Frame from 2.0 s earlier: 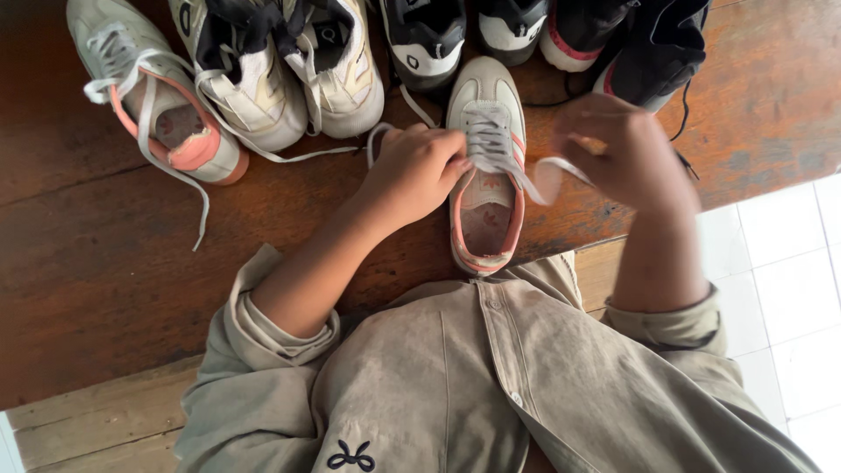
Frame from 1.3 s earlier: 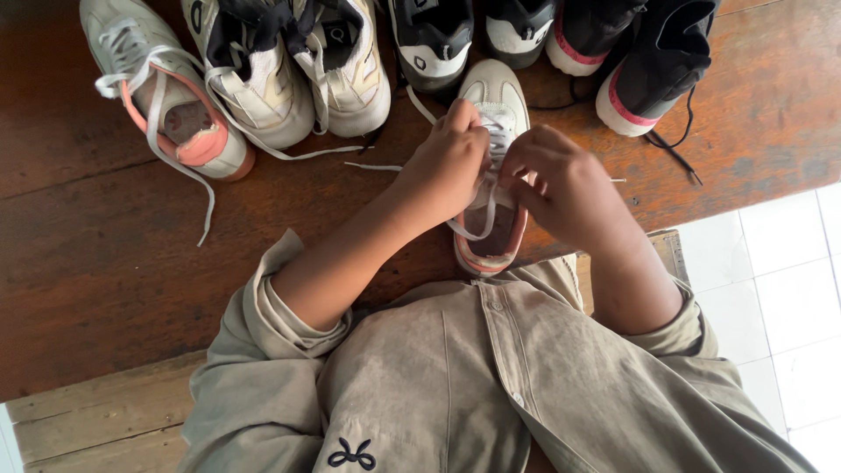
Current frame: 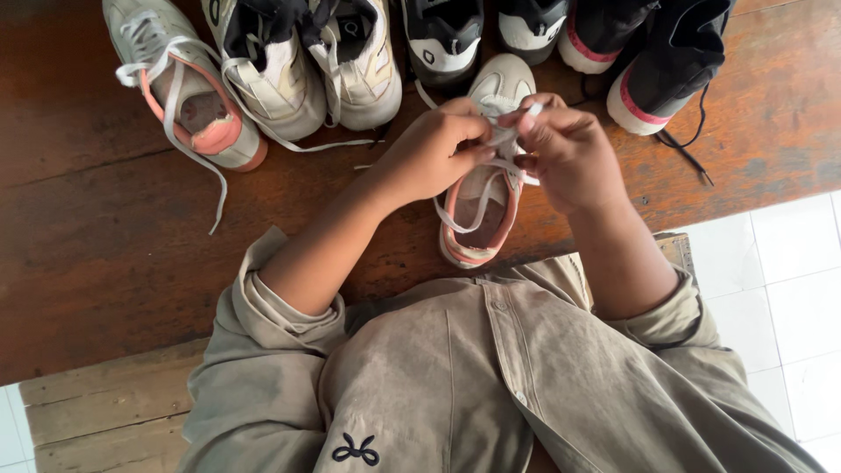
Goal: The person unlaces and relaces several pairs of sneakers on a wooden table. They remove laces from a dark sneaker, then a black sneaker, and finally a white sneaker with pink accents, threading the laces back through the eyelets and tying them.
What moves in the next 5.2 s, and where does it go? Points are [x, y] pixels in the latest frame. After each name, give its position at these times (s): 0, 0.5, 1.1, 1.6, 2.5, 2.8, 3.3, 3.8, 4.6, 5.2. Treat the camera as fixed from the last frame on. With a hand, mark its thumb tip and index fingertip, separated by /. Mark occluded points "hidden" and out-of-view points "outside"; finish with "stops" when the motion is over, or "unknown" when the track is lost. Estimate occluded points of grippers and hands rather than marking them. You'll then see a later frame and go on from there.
white shoelace: [506, 131] [518, 118] [526, 157] [506, 147] [516, 120] [489, 122] [483, 147] [495, 138] [484, 142] [492, 129]
left hand: [503, 148]/[492, 143] [506, 139]/[502, 129] [493, 147]/[497, 133] [487, 140]/[492, 130] [537, 138]/[535, 125] [477, 108]/[483, 118] [363, 135]/[386, 143] [490, 178]/[479, 151] [499, 112]/[484, 115] [465, 96]/[480, 76]
right hand: [522, 126]/[509, 123] [528, 122]/[526, 115] [569, 148]/[561, 145] [529, 167]/[532, 159] [551, 111]/[557, 87] [529, 151]/[526, 147] [496, 152]/[493, 135] [515, 135]/[516, 128] [485, 173]/[487, 155] [475, 170]/[479, 147]

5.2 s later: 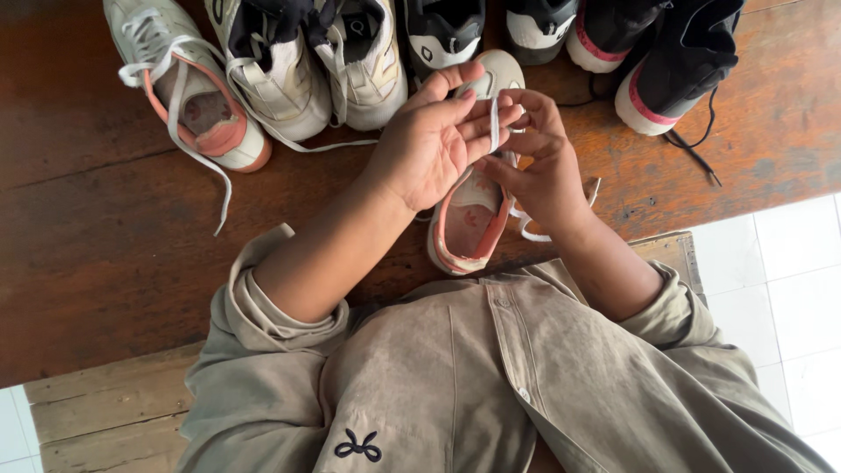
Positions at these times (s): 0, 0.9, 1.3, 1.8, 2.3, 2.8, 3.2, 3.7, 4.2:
white sneaker with pink accents: [478, 173] [489, 177] [487, 176] [497, 177] [495, 175] [493, 182] [501, 180] [503, 165] [513, 171]
white shoelace: [494, 125] [487, 122] [484, 110] [521, 113] [481, 107] [473, 101] [516, 145] [525, 138] [541, 140]
left hand: [466, 92]/[481, 72] [483, 121]/[492, 119] [481, 43]/[482, 34] [501, 153]/[497, 137] [376, 140]/[348, 130] [505, 158]/[512, 139] [509, 147]/[503, 136] [529, 171]/[518, 150] [526, 187]/[512, 160]
right hand: [477, 167]/[480, 144] [473, 186]/[486, 106] [488, 164]/[482, 144] [580, 61]/[568, 79] [524, 154]/[529, 145] [519, 158]/[515, 150] [519, 170]/[522, 151] [533, 123]/[536, 114] [569, 142]/[568, 113]

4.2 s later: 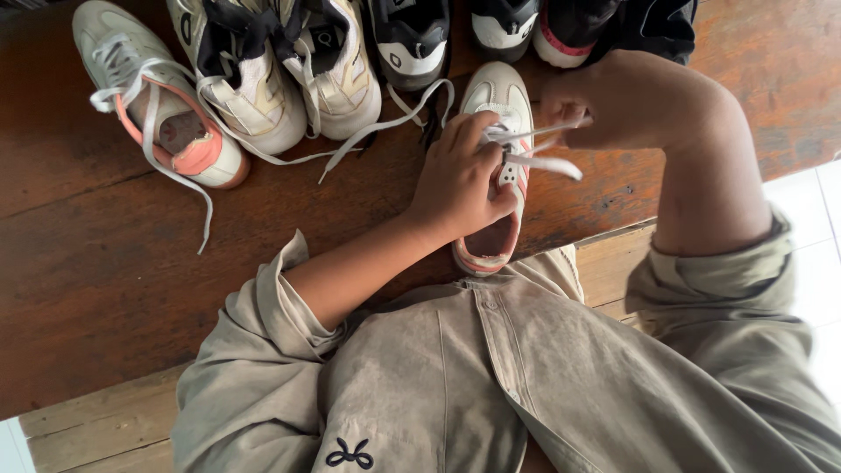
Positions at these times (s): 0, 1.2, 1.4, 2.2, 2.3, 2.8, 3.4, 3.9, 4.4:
white sneaker with pink accents: [494, 171] [486, 165] [490, 169] [491, 177] [491, 176] [488, 172] [489, 165] [487, 163] [479, 160]
white shoelace: [518, 139] [494, 144] [492, 140] [500, 146] [491, 139] [494, 127] [479, 114] [497, 97] [442, 137]
left hand: [508, 186]/[492, 160] [466, 206]/[473, 205] [480, 146]/[481, 140] [493, 113]/[498, 100] [489, 102]/[493, 84] [499, 105]/[508, 72] [483, 71]/[487, 89] [494, 122]/[493, 112] [366, 169]/[355, 163]
right hand: [546, 140]/[544, 111] [544, 152]/[535, 140] [518, 145]/[512, 130] [500, 162]/[508, 131] [498, 162]/[509, 135] [480, 149]/[491, 136] [488, 133]/[483, 114] [512, 65]/[511, 56] [497, 137]/[497, 125]

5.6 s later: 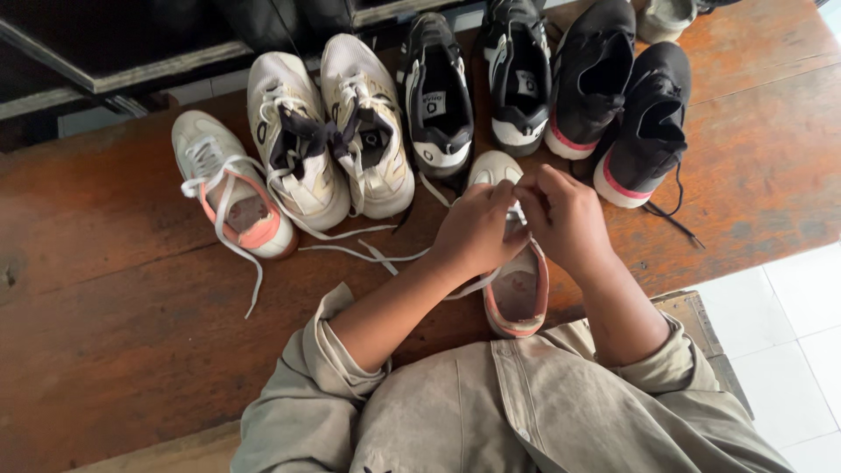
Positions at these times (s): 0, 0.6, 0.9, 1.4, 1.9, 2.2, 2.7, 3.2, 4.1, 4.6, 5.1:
white shoelace: [515, 214] [512, 201] [544, 208] [524, 192] [486, 180] [533, 212] [510, 222] [508, 218] [497, 210] [496, 202] [494, 187]
left hand: [523, 229]/[512, 207] [522, 209]/[518, 201] [533, 236]/[527, 216] [527, 202]/[527, 201] [480, 162]/[502, 138] [514, 231]/[514, 174] [493, 247]/[489, 184] [472, 238]/[474, 221] [476, 203]/[477, 203] [482, 196]/[482, 185] [481, 183]/[482, 156]
right hand: [521, 198]/[526, 193] [537, 215]/[539, 209] [622, 166]/[602, 158] [574, 177]/[548, 160] [528, 212]/[521, 200] [627, 166]/[607, 164] [510, 237]/[506, 193] [589, 229]/[574, 226] [505, 209]/[498, 199] [496, 211]/[495, 188] [487, 218]/[495, 200]

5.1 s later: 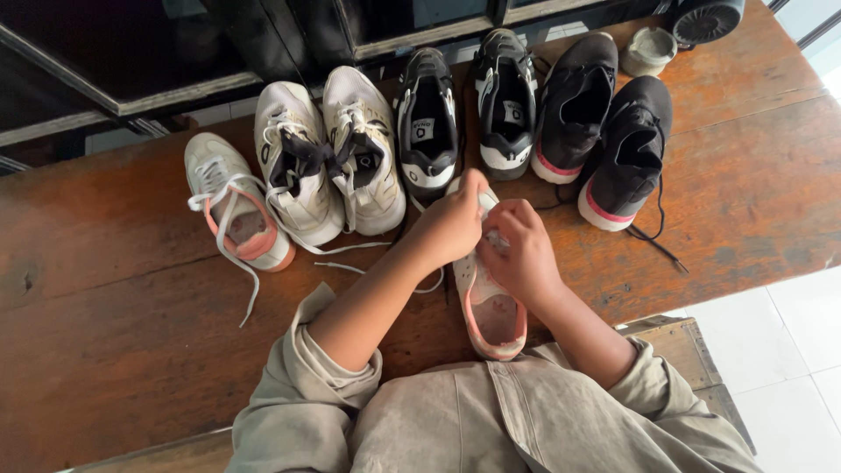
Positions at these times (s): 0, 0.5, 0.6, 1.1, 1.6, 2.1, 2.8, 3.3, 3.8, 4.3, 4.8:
white sneaker with pink accents: [486, 268] [489, 267] [487, 267] [492, 267] [499, 263] [497, 254] [495, 254] [495, 255] [503, 255] [494, 258] [489, 252]
white shoelace: [488, 213] [487, 216] [492, 219] [495, 214] [509, 180] [494, 167] [490, 211] [496, 212] [495, 210] [504, 192] [501, 179]
left hand: [475, 209]/[476, 184] [485, 204]/[494, 181] [488, 217]/[500, 196] [492, 222]/[486, 212] [484, 174]/[504, 175] [482, 176]/[486, 188] [493, 234]/[490, 209] [489, 215]/[486, 206] [510, 224]/[494, 211] [521, 222]/[512, 199] [527, 173]/[510, 159]
right hand: [481, 244]/[488, 226] [478, 244]/[487, 226] [479, 244]/[484, 228] [500, 219]/[493, 218] [493, 231]/[491, 213] [541, 173]/[529, 164] [508, 224]/[504, 215] [510, 218]/[506, 212] [508, 197]/[505, 188] [526, 193]/[527, 193] [506, 209]/[517, 206]

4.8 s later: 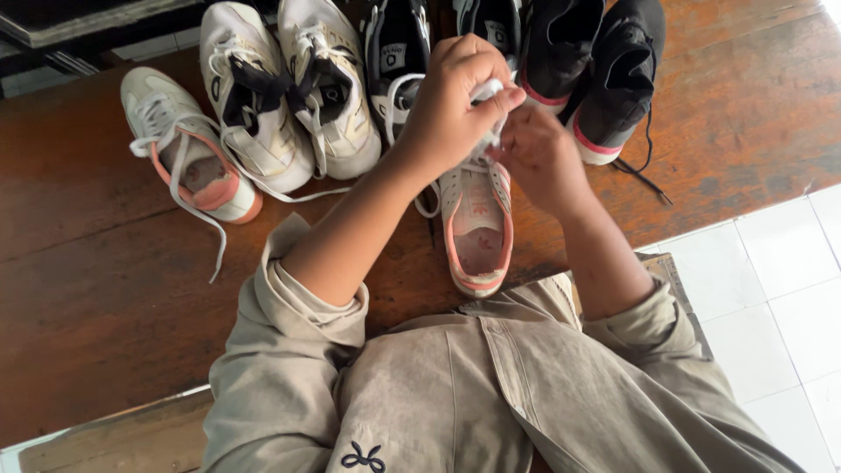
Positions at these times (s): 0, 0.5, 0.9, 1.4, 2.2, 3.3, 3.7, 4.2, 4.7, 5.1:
white sneaker with pink accents: [477, 201] [477, 201] [477, 200] [497, 205] [474, 206] [480, 210] [477, 209] [479, 207] [479, 211] [479, 217]
white shoelace: [489, 118] [482, 81] [441, 172] [498, 151] [480, 150] [511, 159] [518, 171] [480, 157] [486, 153] [486, 150]
left hand: [519, 109]/[500, 93] [497, 83]/[481, 80] [433, 179]/[423, 162] [487, 175]/[487, 156] [458, 171]/[455, 158] [479, 167]/[486, 147] [477, 164]/[474, 154] [475, 153]/[468, 145] [496, 169]/[470, 138] [497, 139]/[491, 145]
right hand: [495, 152]/[507, 148] [489, 161]/[489, 145] [492, 154]/[477, 139] [519, 165]/[539, 170] [553, 144]/[550, 125] [537, 139]/[538, 127] [541, 168]/[541, 147] [491, 169]/[489, 153] [493, 128]/[499, 116] [496, 174]/[494, 159]

